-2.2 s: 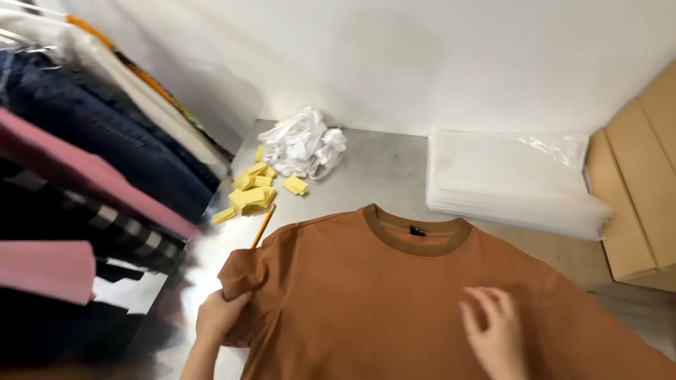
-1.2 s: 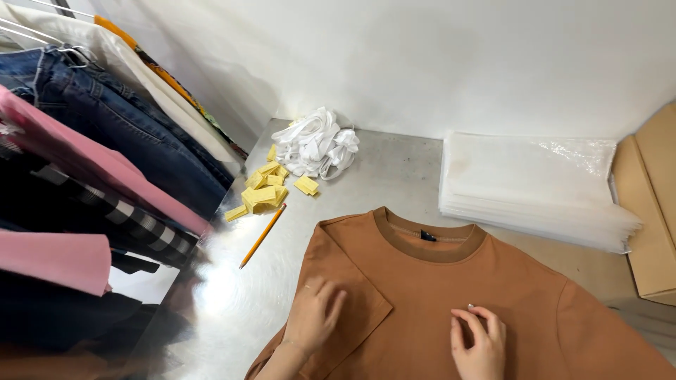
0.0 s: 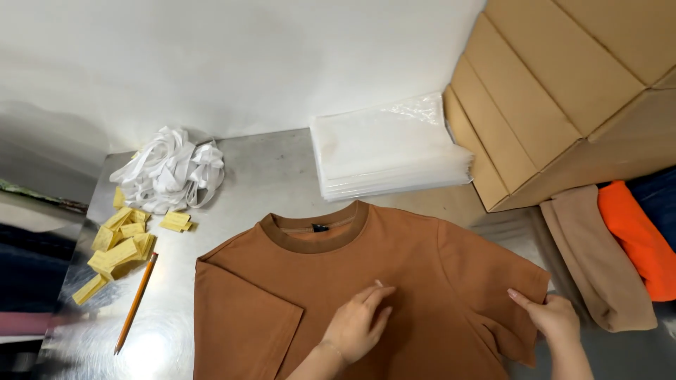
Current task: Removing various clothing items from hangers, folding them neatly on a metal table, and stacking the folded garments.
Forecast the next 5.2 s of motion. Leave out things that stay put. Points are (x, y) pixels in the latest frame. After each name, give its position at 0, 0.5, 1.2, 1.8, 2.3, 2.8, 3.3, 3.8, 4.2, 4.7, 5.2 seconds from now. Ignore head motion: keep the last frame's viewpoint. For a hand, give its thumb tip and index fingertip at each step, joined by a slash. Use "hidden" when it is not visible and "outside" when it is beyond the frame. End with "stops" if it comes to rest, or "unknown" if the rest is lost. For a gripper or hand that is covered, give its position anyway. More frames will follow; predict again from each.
brown T-shirt: (343, 306) (330, 309) (332, 316) (329, 310) (334, 298) (337, 303) (344, 349) (346, 372) (349, 379) outside outside
left hand: (386, 310)/(393, 291) (361, 259)/(404, 267) (359, 300)/(361, 306) (387, 306)/(372, 270) (208, 287)/(185, 276) (204, 257)/(202, 255) (174, 376)/(183, 361) outside/(202, 379) outside/(216, 362) outside outside
right hand: (507, 289)/(528, 314) (401, 361)/(399, 303) (465, 372)/(440, 365) (417, 247)/(413, 219) (426, 236)/(436, 221) (438, 226)/(438, 217) (488, 309)/(473, 288) (474, 309)/(465, 311) (451, 327)/(439, 298) outside outside

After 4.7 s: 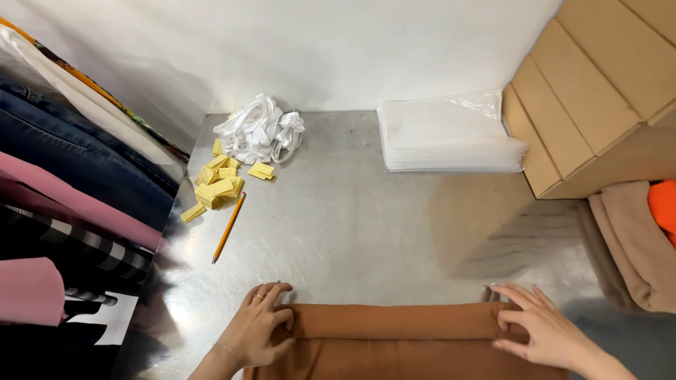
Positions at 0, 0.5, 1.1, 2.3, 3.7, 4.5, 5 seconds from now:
brown T-shirt: (396, 340) outside (402, 369) (415, 362) (399, 349) (465, 329) (494, 334)
left hand: (292, 340)/(283, 331) outside/(287, 358) (288, 313)/(287, 309) (289, 353)/(290, 319) outside/(279, 359) (454, 339)/(455, 316) (477, 358)/(442, 343)
right hand: (494, 344)/(514, 339) (537, 375)/(528, 363) (516, 318)/(500, 307) (505, 351)/(498, 329) (477, 345)/(467, 323) (433, 352)/(419, 346) unknown

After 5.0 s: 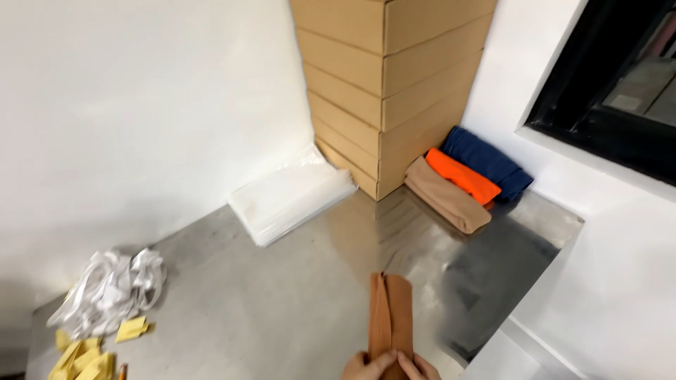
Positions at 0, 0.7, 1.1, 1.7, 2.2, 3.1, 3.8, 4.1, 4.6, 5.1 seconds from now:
brown T-shirt: (391, 322) (498, 155) (498, 127) (499, 128) (501, 133) hidden hidden hidden hidden hidden
left hand: (399, 350)/(379, 358) (508, 168)/(490, 170) (477, 153)/(463, 138) (482, 144)/(476, 128) (387, 214)/(359, 205) unknown

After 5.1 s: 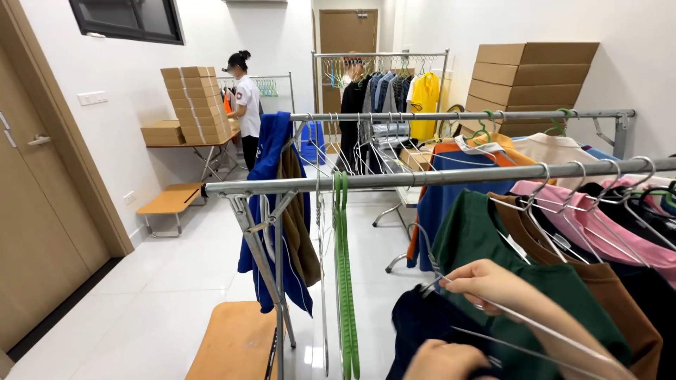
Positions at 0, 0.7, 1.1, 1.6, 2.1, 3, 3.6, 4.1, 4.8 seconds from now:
navy track pants with white stripes: (428, 327) outside outside outside outside outside outside outside outside
silver wire hanger: (491, 317) (383, 281) (386, 282) (386, 282) (386, 282) hidden hidden hidden hidden
left hand: (495, 374)/(478, 377) outside outside outside outside unknown
right hand: (448, 285)/(439, 289) (363, 234)/(367, 229) outside outside outside unknown

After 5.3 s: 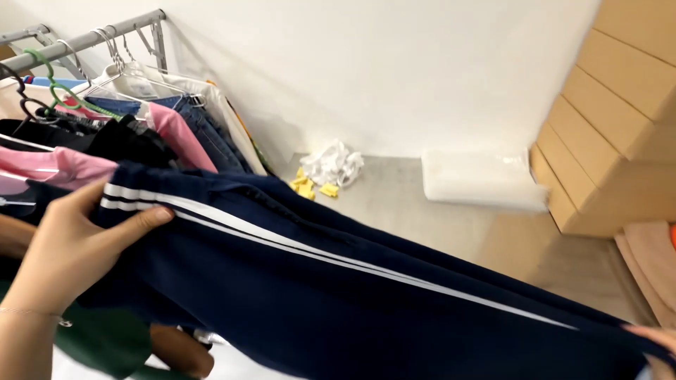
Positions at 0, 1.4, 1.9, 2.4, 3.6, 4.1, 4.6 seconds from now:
navy track pants with white stripes: (338, 296) (432, 299) (449, 306) (443, 306) (434, 298) (402, 318) (423, 312)
left hand: (169, 215)/(156, 203) (441, 348)/(433, 342) (432, 333)/(427, 337) outside (494, 300)/(489, 282) unknown

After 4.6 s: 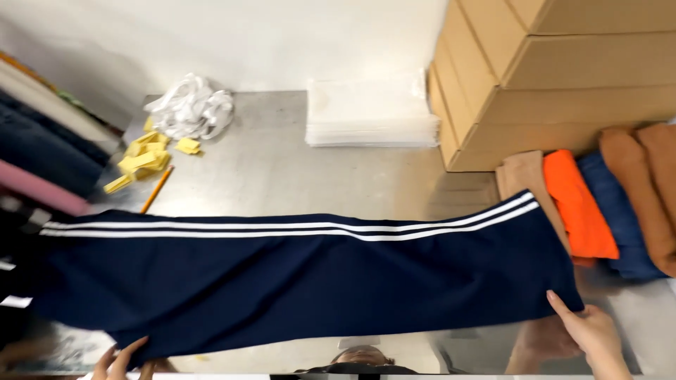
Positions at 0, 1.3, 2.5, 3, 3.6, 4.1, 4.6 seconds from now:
navy track pants with white stripes: (296, 280) hidden (262, 273) (241, 260) (283, 267) (328, 260) (291, 267)
left hand: (151, 359)/(142, 337) (103, 323)/(88, 324) (77, 241)/(67, 247) (63, 237)/(39, 236) (187, 266)/(174, 240) (306, 280)/(309, 262) (318, 298)/(315, 270)

